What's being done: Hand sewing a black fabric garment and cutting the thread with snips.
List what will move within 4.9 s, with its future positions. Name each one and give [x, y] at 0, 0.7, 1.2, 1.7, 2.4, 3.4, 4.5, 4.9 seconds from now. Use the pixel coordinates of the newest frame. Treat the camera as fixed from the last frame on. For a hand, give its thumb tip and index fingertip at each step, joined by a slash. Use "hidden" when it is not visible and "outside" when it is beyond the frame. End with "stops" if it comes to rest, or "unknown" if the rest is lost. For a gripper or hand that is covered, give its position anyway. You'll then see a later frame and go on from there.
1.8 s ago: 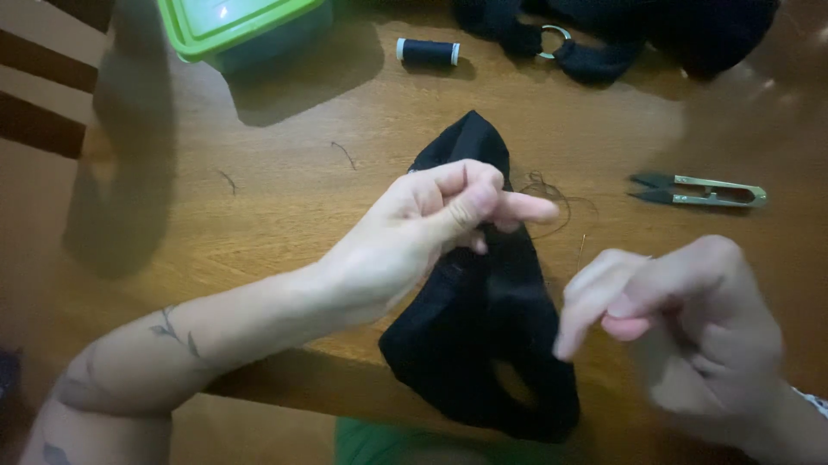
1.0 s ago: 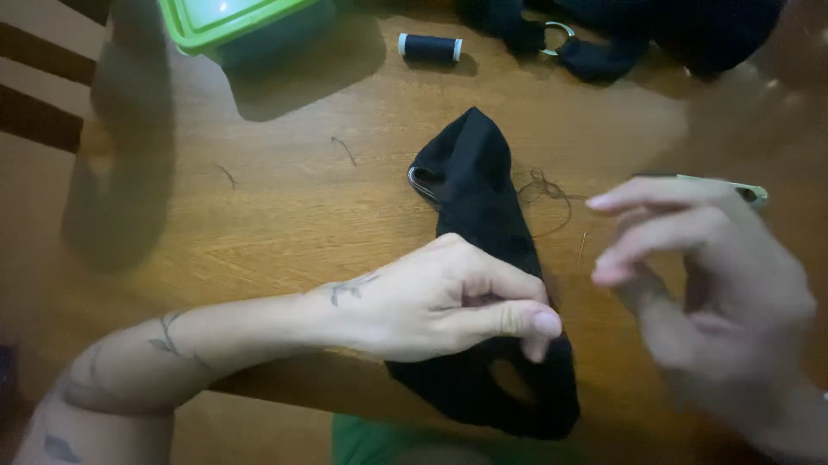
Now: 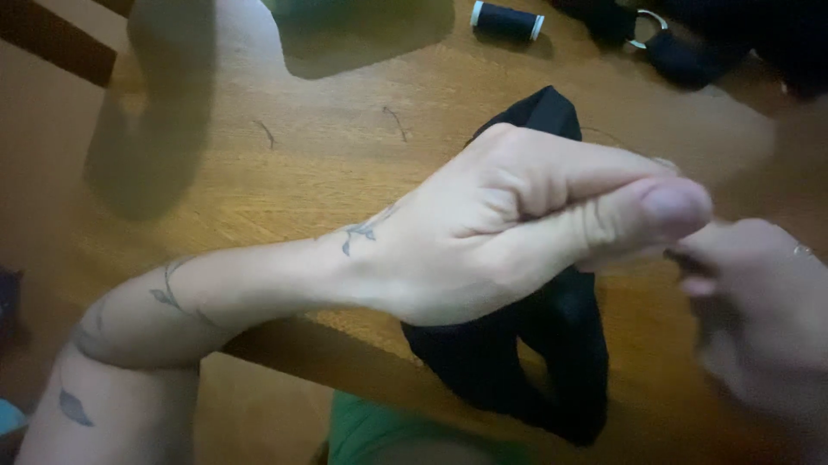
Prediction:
thread snips: [686, 262] [611, 325] [564, 360] [565, 384] [555, 383] [563, 394] [717, 227] [731, 208]
left hand: [678, 189]/[576, 244] [684, 266]/[598, 289] [645, 265]/[558, 288] [638, 260]/[550, 279] [641, 278]/[547, 284] [643, 303]/[617, 341] [628, 177]/[559, 216] [450, 52]/[424, 106]
right hand: [704, 283]/[689, 263] [619, 325]/[615, 299] [594, 384]/[545, 338] [596, 409]/[551, 374] [576, 394]/[546, 392] [593, 407]/[539, 375] [715, 244]/[715, 215] [718, 236]/[739, 193]

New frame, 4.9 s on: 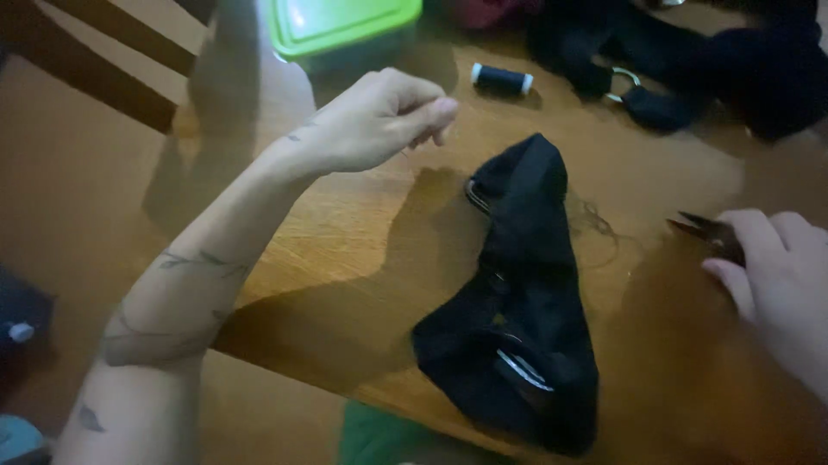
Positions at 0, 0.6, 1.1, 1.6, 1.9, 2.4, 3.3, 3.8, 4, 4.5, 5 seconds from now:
thread snips: [718, 236] [719, 237] [736, 253] stops
long black sewing thread: [598, 230] [598, 230] [598, 230] [598, 230] hidden hidden [586, 191] [593, 196] [590, 204] [579, 310] [576, 301]
short black thread piece: hidden [398, 154] [384, 146] [371, 139] stops
left hand: [454, 106]/[432, 148] [365, 137]/[370, 109] [438, 191]/[433, 186] [595, 270]/[616, 224] [734, 275]/[742, 337] [541, 149]/[538, 178] [468, 222]/[466, 243] [494, 253]/[501, 286] [552, 300]/[605, 300] [620, 405]/[630, 363] [608, 345]/[600, 354]
right hand: [709, 262]/[725, 222] [710, 255]/[723, 215] [680, 278]/[662, 254] [658, 277]/[645, 282] outside [808, 149]/[798, 146] [541, 421]/[542, 350] [585, 450]/[545, 422] [635, 413]/[598, 418] [612, 382]/[617, 371] [658, 401]/[662, 361]

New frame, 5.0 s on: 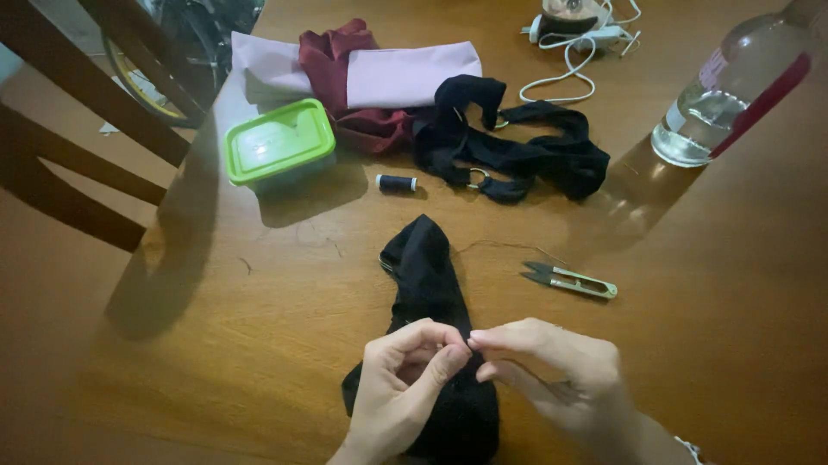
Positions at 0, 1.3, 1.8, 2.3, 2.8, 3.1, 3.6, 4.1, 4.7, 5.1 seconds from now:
long black sewing thread: [468, 333] [494, 324] [481, 333] [476, 350] [481, 347] [480, 342] [479, 352] [480, 349] [479, 355] [481, 348]
left hand: [465, 346]/[465, 356] [492, 339]/[485, 340] [480, 348]/[484, 330] [471, 349]/[466, 364] [475, 360]/[476, 352] [467, 351]/[473, 346] [472, 354]/[475, 364] [469, 363]/[470, 345] [476, 350]/[475, 362] [466, 362]/[472, 344]
right hand: [484, 369]/[477, 338] [510, 329]/[502, 346] [489, 328]/[491, 346] [474, 390]/[490, 334] [490, 350]/[489, 356] [488, 336]/[483, 350] [479, 373]/[478, 358] [490, 341]/[484, 357] [486, 363]/[488, 353] [487, 345]/[486, 359]

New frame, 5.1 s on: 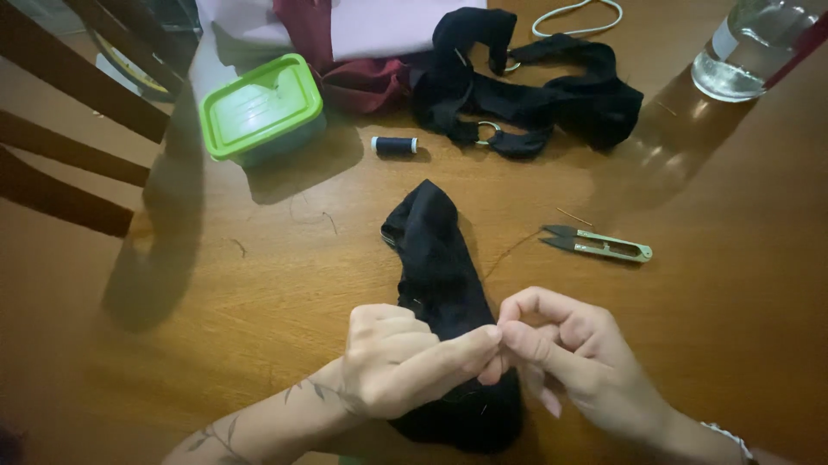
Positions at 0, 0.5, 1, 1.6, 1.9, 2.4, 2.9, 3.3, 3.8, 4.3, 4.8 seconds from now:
long black sewing thread: [498, 325] [503, 341] [501, 337] [498, 333] [497, 334] [501, 322] [502, 305] [504, 309] [493, 320] [492, 318] [479, 271]
left hand: [482, 354]/[489, 334] [495, 345]/[497, 356] [504, 366]/[501, 353] [496, 362]/[495, 341] [489, 337]/[491, 345] [487, 334]/[497, 325] [478, 315]/[480, 317] [477, 311]/[480, 315] [480, 317]/[480, 328] [481, 315]/[477, 329] [455, 297]/[460, 305]
right hand: [505, 331]/[505, 345] [512, 382]/[516, 335] [515, 345]/[514, 350] [510, 331]/[505, 340] [509, 363]/[516, 326] [518, 336]/[514, 337] [534, 290]/[514, 299] [536, 291]/[523, 299] [527, 319]/[526, 323] [515, 324]/[512, 327] [538, 328]/[534, 290]

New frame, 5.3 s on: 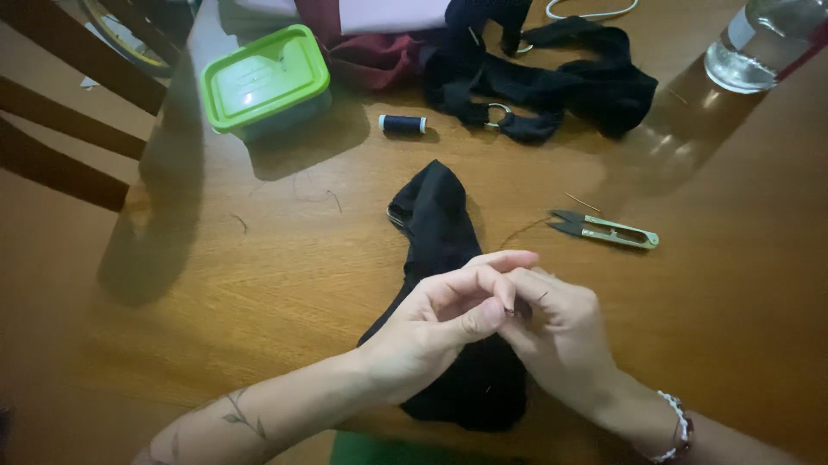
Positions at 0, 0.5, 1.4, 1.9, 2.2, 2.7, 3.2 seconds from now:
long black sewing thread: [517, 297] [501, 279] [492, 278] [487, 279] [508, 301] [531, 324] [521, 325]
left hand: [499, 309]/[500, 314] [482, 286]/[485, 302] [477, 284]/[486, 295] [471, 282]/[476, 295] [507, 314]/[508, 324] [511, 323]/[508, 331] [511, 328]/[512, 338]
right hand: [485, 306]/[501, 317] [483, 308]/[482, 301] [480, 325]/[483, 330] [486, 333]/[484, 297] [516, 322]/[518, 312] [571, 291]/[558, 314] [544, 300]/[545, 312]

